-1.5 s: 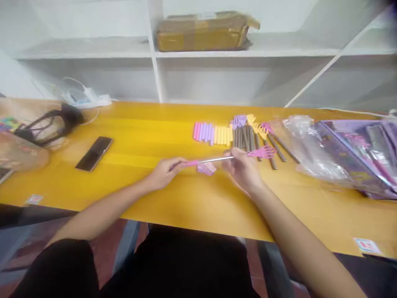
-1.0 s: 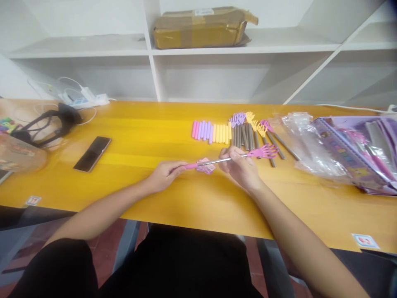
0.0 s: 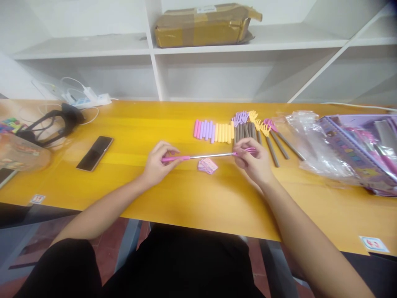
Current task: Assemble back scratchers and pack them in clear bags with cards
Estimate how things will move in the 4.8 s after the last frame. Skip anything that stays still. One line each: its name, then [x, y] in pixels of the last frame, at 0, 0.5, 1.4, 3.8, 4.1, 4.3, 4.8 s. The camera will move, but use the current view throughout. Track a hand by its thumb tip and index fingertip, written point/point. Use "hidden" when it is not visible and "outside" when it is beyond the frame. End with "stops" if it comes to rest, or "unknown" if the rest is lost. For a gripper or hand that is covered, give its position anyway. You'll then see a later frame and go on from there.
pink telescopic back scratcher: [210, 156] [202, 164] [207, 122] [300, 48] [242, 91] [227, 108] [221, 110]
left hand: [182, 159]/[179, 154] [188, 167]/[182, 159] [190, 128]/[192, 125] [98, 74]/[114, 54] [186, 106]/[210, 92] [200, 117]/[217, 107] [194, 115]/[209, 107]
right hand: [234, 149]/[237, 148] [219, 160]/[220, 156] [227, 128]/[226, 128] unknown

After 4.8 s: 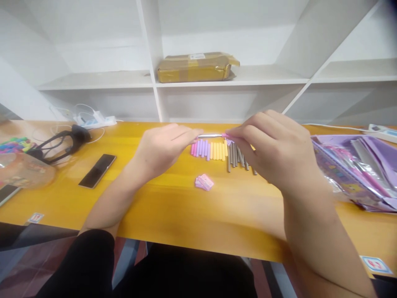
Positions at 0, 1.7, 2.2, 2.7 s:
pink telescopic back scratcher: [211, 136] [258, 91] [257, 90] [225, 109]
left hand: [189, 140]/[201, 134] [118, 109]/[121, 98] [105, 113]/[100, 108] [157, 123]/[153, 124]

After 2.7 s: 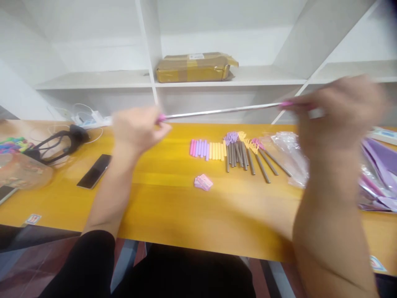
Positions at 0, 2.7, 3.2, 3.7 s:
pink telescopic back scratcher: [223, 110] [259, 98] [259, 97] [196, 128]
left hand: [156, 124]/[152, 124] [114, 108]/[106, 113] [107, 106]/[102, 116] [181, 136]/[181, 138]

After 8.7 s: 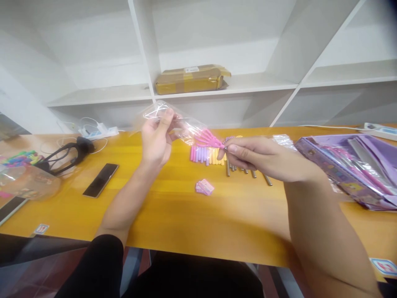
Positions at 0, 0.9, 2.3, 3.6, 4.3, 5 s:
pink telescopic back scratcher: [241, 151] [229, 140] [177, 124] [194, 124] [193, 118] [196, 119]
clear plastic bag: [175, 123] [192, 119] [158, 111] [191, 116] [187, 105] [192, 110]
left hand: [173, 106]/[174, 117] [208, 133]/[198, 126] [203, 131]/[195, 131] [207, 138]/[213, 133] [214, 156]/[215, 130] [213, 157]/[219, 138]
right hand: [228, 148]/[246, 166] [220, 144]/[212, 128] [215, 142]/[220, 143] [213, 148]/[212, 151] [212, 146]/[211, 136] [211, 149]/[211, 164]

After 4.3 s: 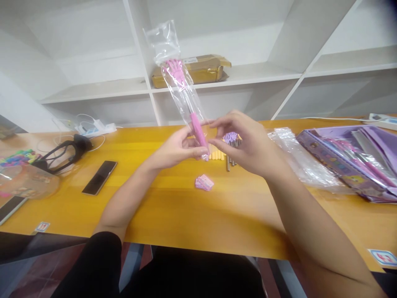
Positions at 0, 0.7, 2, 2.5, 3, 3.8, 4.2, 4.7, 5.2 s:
pink telescopic back scratcher: [190, 111] [193, 113] [184, 197] [184, 206] [190, 232] [194, 234] [195, 239] [196, 244] [195, 241]
clear plastic bag: [184, 98] [189, 102] [184, 193] [183, 202] [190, 232] [193, 235] [195, 239] stops
small pink card: hidden hidden hidden [207, 178] [201, 182] [196, 188] [204, 178] [206, 172] [201, 177]
left hand: [212, 152]/[214, 123] [211, 152]/[218, 132] [185, 174]/[184, 172] [181, 170]/[183, 173] [188, 179]/[192, 186] [197, 198]/[200, 191] [198, 201]/[199, 186] [198, 207]/[202, 182] [191, 193]/[200, 180]
right hand: [211, 141]/[209, 131] [209, 144]/[210, 159] [204, 177]/[209, 177] [206, 177]/[210, 177] [206, 186]/[207, 186] [202, 193]/[203, 195] [205, 184]/[210, 187] [207, 175]/[211, 177] [204, 182]/[205, 175]

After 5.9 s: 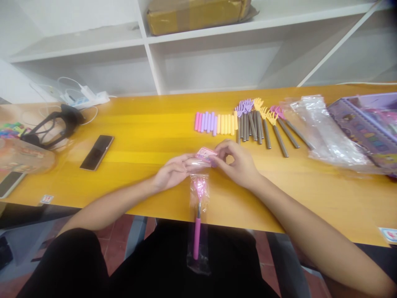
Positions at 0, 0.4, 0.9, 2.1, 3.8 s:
small pink card: [207, 155] [205, 155] [203, 158] [200, 166] [198, 167]
left hand: [189, 170]/[203, 158] [184, 168]/[202, 158] [182, 166]/[202, 155] [187, 173]/[203, 154] [200, 173]/[201, 173]
right hand: [211, 157]/[215, 154] [210, 157]/[215, 154] [209, 161]/[210, 158] [211, 164]/[200, 161] [200, 175]/[199, 161]

